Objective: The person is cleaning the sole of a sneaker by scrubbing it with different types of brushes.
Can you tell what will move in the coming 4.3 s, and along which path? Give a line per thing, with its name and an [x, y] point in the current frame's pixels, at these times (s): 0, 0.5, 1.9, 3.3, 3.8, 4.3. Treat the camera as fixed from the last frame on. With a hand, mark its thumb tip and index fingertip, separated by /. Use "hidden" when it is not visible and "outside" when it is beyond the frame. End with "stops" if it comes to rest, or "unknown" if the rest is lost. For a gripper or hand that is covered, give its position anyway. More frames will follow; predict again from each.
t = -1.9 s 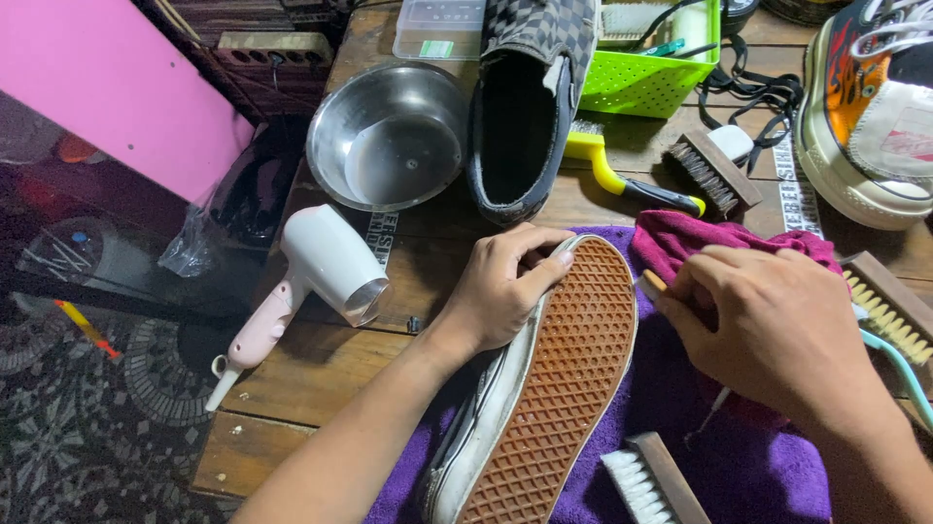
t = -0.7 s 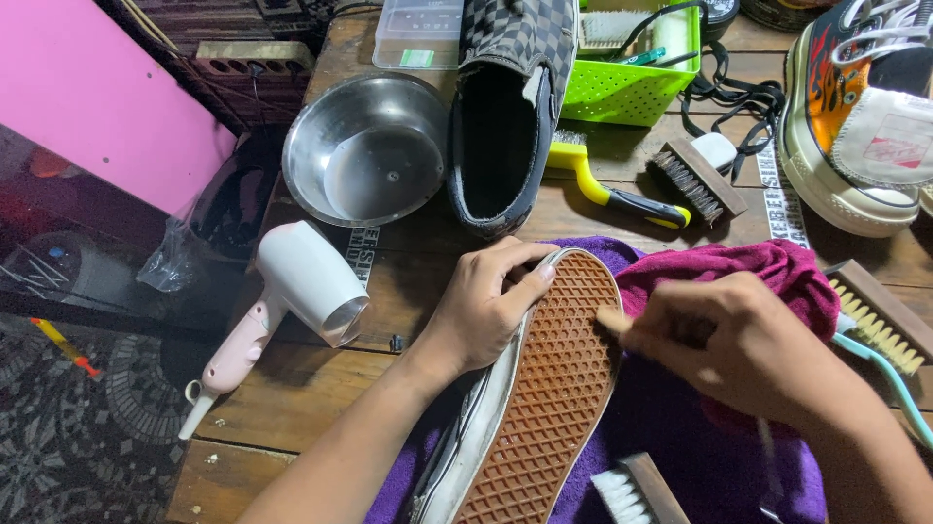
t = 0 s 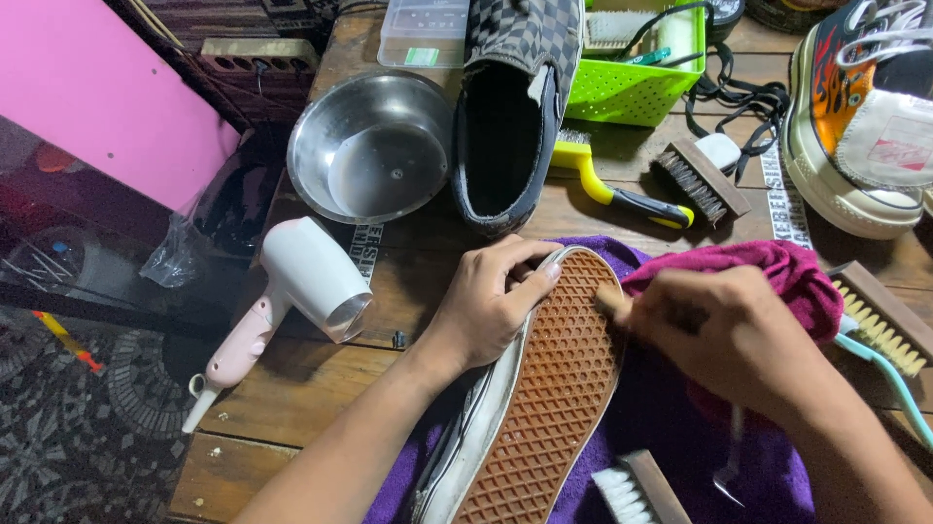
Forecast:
sneaker with brown waffle sole: [531, 393] [533, 395] [531, 404] stops
wooden toothbrush: [624, 307] [620, 317] [612, 410] [575, 519] [590, 476] [739, 255]
metal dental pick: [736, 426] [744, 431] [726, 495] hidden hidden [800, 370]
magenta cloth: [751, 272] [751, 272] [751, 272] [751, 272] [751, 272] [726, 338]
right hand: [614, 319]/[640, 338] [606, 328]/[621, 346] [585, 420]/[601, 422] outside [577, 497]/[571, 492] [714, 263]/[735, 265]

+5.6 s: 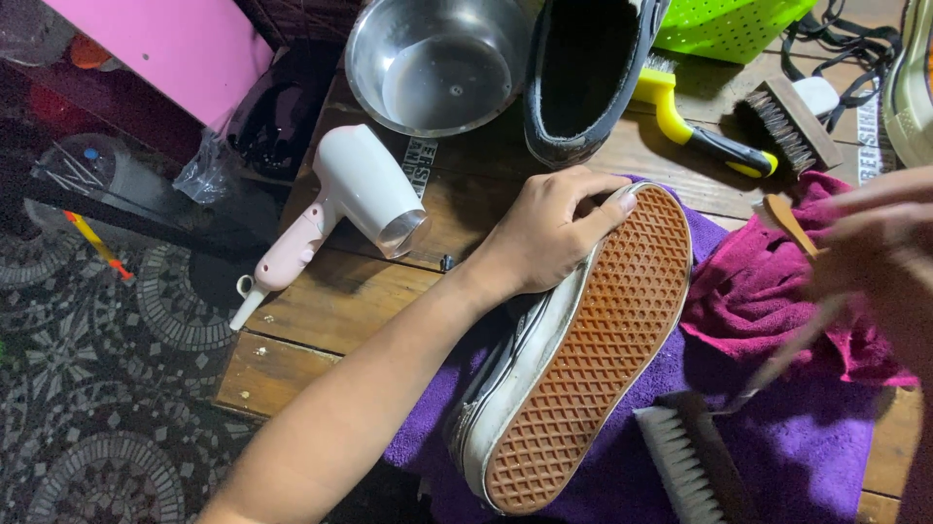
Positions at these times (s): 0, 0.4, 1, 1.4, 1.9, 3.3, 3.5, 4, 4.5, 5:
wooden toothbrush: [805, 245] [858, 257] stops
metal dental pick: [799, 342] [706, 300] [699, 296] [707, 295] [749, 290] [736, 297] [719, 291] [714, 297] [715, 301] [700, 317]
right hand: [839, 219]/[828, 226] [719, 299]/[706, 259] [729, 288]/[726, 252] [733, 287]/[730, 270] [767, 279]/[769, 248] [681, 326]/[659, 334] [675, 322]/[670, 331] [678, 326]/[669, 327] [679, 328]/[673, 332] [668, 340]/[664, 339]

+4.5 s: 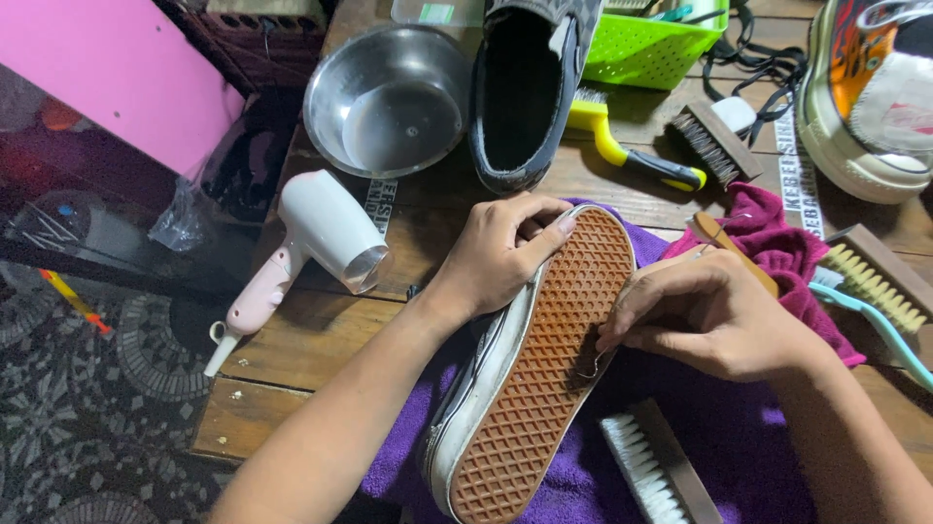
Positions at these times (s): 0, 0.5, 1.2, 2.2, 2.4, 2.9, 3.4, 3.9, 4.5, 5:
sneaker with brown waffle sole: [534, 364] [526, 361] [533, 365] [548, 346] stops
metal dental pick: [649, 310] [638, 326] [728, 314] [688, 368] [680, 357] [698, 393] [680, 400] [657, 413] [661, 417] [739, 371]
left hand: [570, 222]/[577, 217] [571, 219]/[579, 212] [573, 222]/[577, 216] [570, 216]/[573, 232] [562, 211]/[553, 241] [561, 211]/[553, 243] [563, 212]/[558, 232] [565, 212]/[558, 225] [565, 212]/[562, 216] [564, 213]/[563, 211]
right hand: [620, 338]/[617, 341] [613, 350]/[608, 349] [751, 347]/[729, 303] [707, 394]/[690, 351] [720, 387]/[684, 343] [703, 399]/[676, 371] [708, 409]/[678, 390] [664, 423]/[640, 410] [662, 417]/[636, 408] [767, 401]/[740, 363]

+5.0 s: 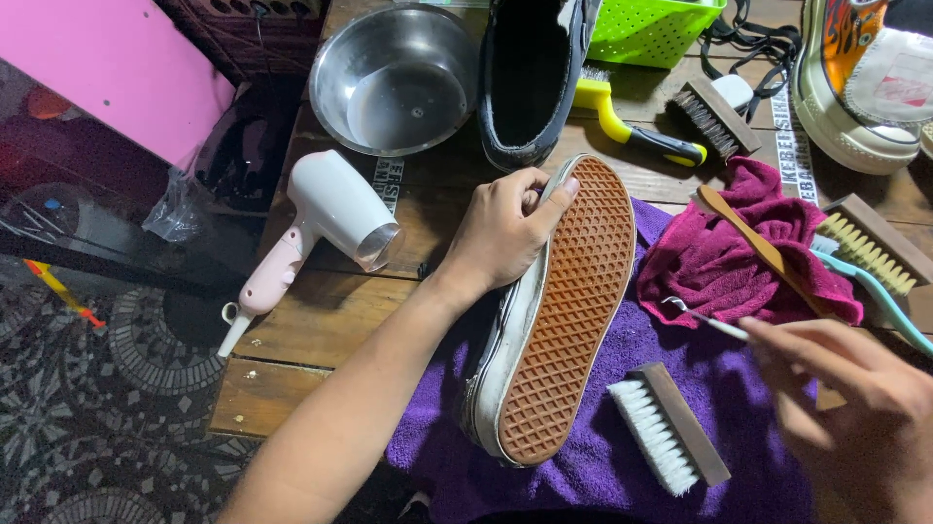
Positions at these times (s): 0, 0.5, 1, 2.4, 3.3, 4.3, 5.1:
sneaker with brown waffle sole: [554, 311] [553, 310] [555, 315] [557, 279] [565, 304] [560, 318] [558, 310]
metal dental pick: [741, 333] [761, 348] stops
wooden block brush with white bristles: [668, 428] [661, 424] [678, 373] [383, 105] [411, 85] [425, 95] [716, 270]
left hand: [573, 184]/[568, 185] [570, 181]/[564, 193] [571, 179]/[563, 197] [558, 181]/[551, 208] [575, 186]/[543, 216] [572, 186]/[527, 216] [573, 181]/[567, 206]
right hand: [767, 360]/[742, 325] [693, 482]/[672, 379] [705, 447]/[671, 354] [431, 106]/[353, 73] [463, 95]/[403, 44] [482, 136]/[414, 42] [711, 326]/[757, 252]

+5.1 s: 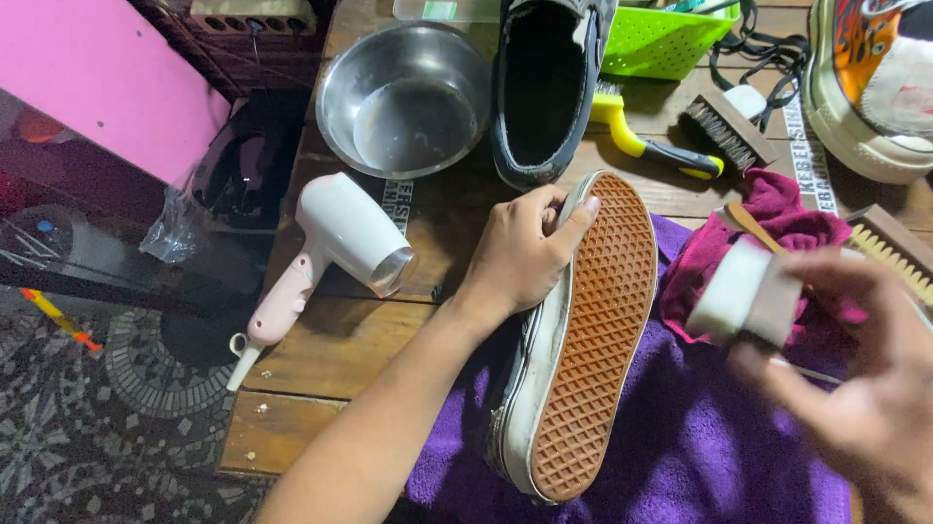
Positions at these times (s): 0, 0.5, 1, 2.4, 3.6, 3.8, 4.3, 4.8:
wooden block brush with white bristles: [748, 294] [586, 419] [584, 426] [587, 378] [600, 433] [625, 385] [638, 390] [631, 404]
left hand: [593, 203]/[584, 227] [592, 202]/[579, 229] [592, 204]/[569, 237] stops
right hand: [742, 351]/[788, 273] [588, 495]/[584, 370] [570, 491]/[572, 380] [576, 442]/[583, 342] [597, 418]/[624, 367] [612, 448]/[636, 357] [633, 445]/[648, 364] [624, 452]/[642, 379]

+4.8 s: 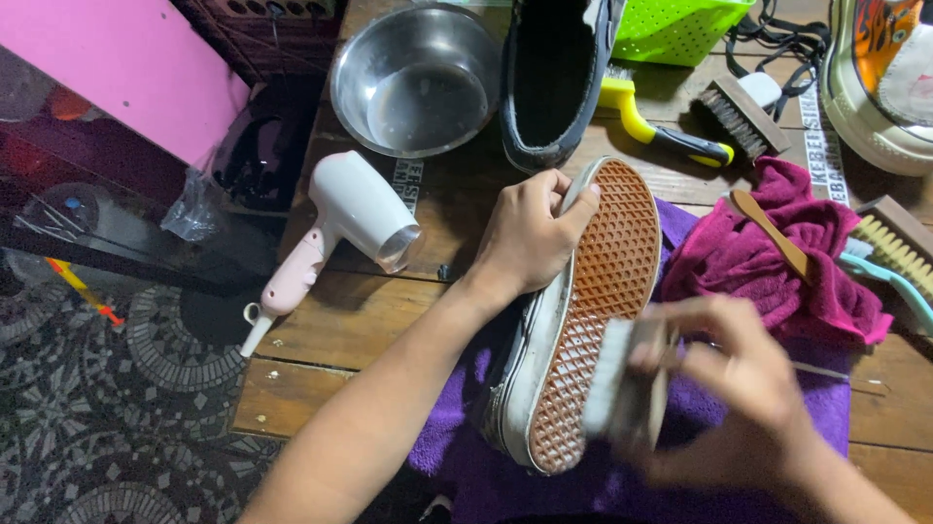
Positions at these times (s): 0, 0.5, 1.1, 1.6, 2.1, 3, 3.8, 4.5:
wooden block brush with white bristles: [627, 381] [590, 426] [580, 408] [564, 413] [586, 395] [564, 431] [570, 420] [583, 360]
right hand: [618, 428]/[638, 357] [596, 438]/[603, 363] [591, 396]/[599, 339] [556, 416]/[566, 350] [559, 426]/[568, 366] [553, 436]/[576, 373] [568, 417]/[577, 353] [580, 411]/[583, 332]

